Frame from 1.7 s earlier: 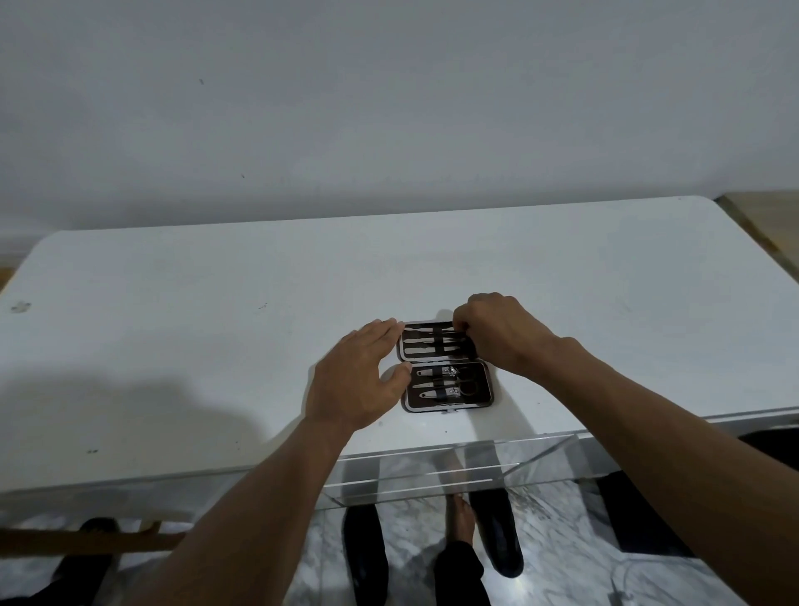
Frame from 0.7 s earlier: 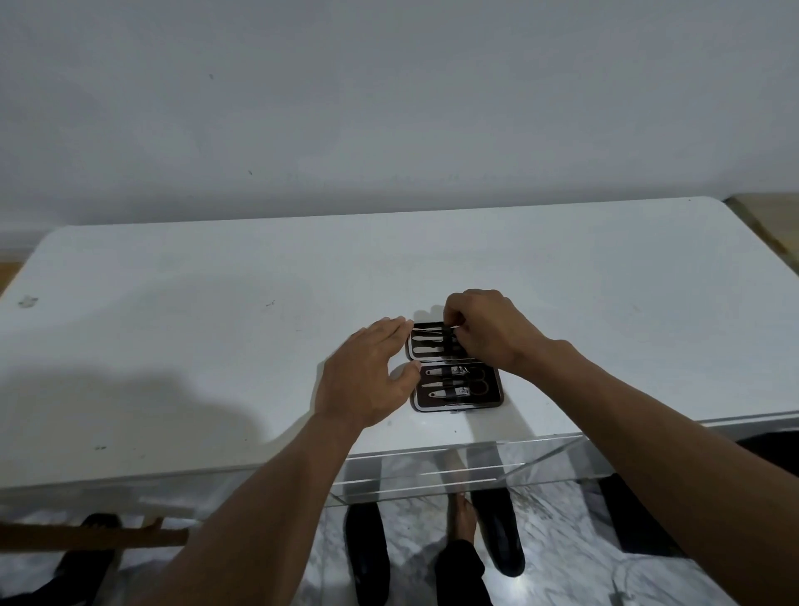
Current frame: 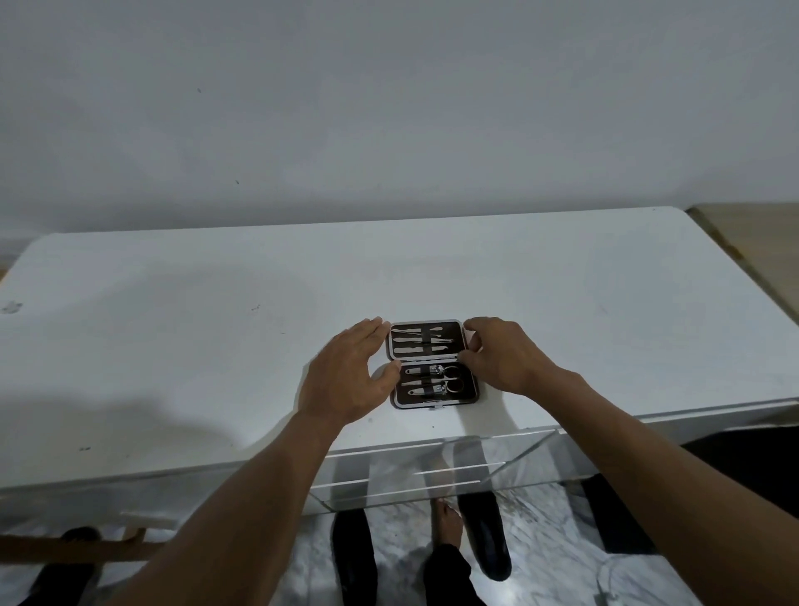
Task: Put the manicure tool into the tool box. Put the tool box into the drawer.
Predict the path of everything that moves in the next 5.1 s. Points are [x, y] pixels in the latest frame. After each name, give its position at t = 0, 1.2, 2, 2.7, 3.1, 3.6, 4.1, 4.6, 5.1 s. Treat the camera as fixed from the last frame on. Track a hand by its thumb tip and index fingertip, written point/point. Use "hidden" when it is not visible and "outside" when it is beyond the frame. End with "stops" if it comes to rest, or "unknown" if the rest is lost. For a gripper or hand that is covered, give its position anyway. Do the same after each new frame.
checkered manicure case: [432, 364] [423, 349] [426, 348] [426, 364] stops
white drawer: [409, 460] [409, 460] [409, 460] [409, 460] [409, 460] [409, 460] [409, 460] [418, 463] [424, 515]
left hand: [395, 358]/[385, 318] [385, 353]/[388, 336] [385, 338]/[395, 349] [394, 374]/[388, 350] [404, 379]/[389, 358] [401, 377]/[388, 355] [402, 495]/[407, 469] [396, 495]/[369, 456] outside/[369, 541]
right hand: [465, 350]/[469, 349] [471, 351]/[461, 352] [461, 302]/[460, 339] [459, 369]/[461, 348] [459, 367]/[460, 367] [463, 367]/[456, 357] [462, 490]/[462, 469] [450, 479]/[460, 446] [477, 584]/[487, 518]

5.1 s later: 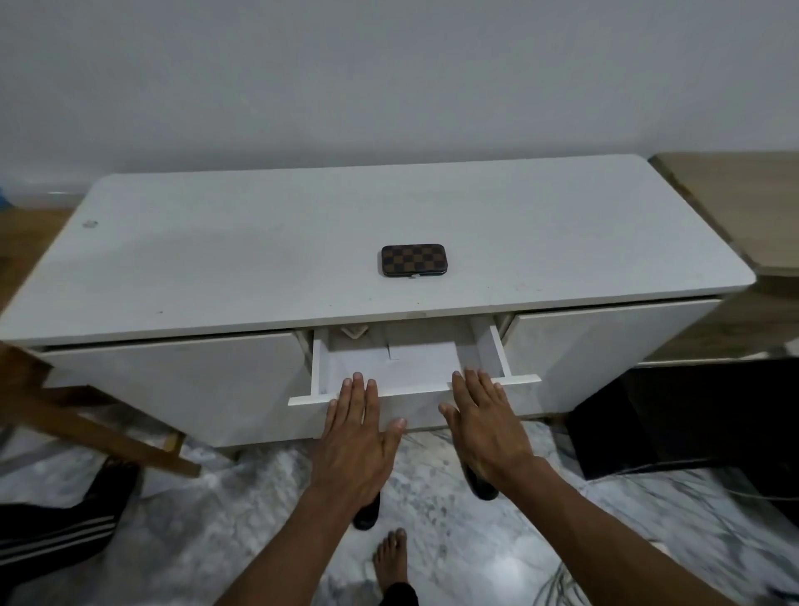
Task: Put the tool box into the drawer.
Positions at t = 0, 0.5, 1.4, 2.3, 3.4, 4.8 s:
checkered manicure case: [415, 260] [415, 260] [405, 258] [419, 358] [406, 356] [412, 344]
white drawer: [411, 370] [413, 385] stops
left hand: [399, 421]/[368, 375] [404, 451]/[370, 402] [377, 296]/[360, 272] [374, 306]/[360, 278] [375, 311]/[362, 284] [392, 459]/[366, 427]
right hand: [446, 400]/[457, 367] [449, 428]/[465, 393] [405, 274]/[412, 243] [418, 381]/[429, 350] [407, 375]/[407, 338] [446, 454]/[460, 396]

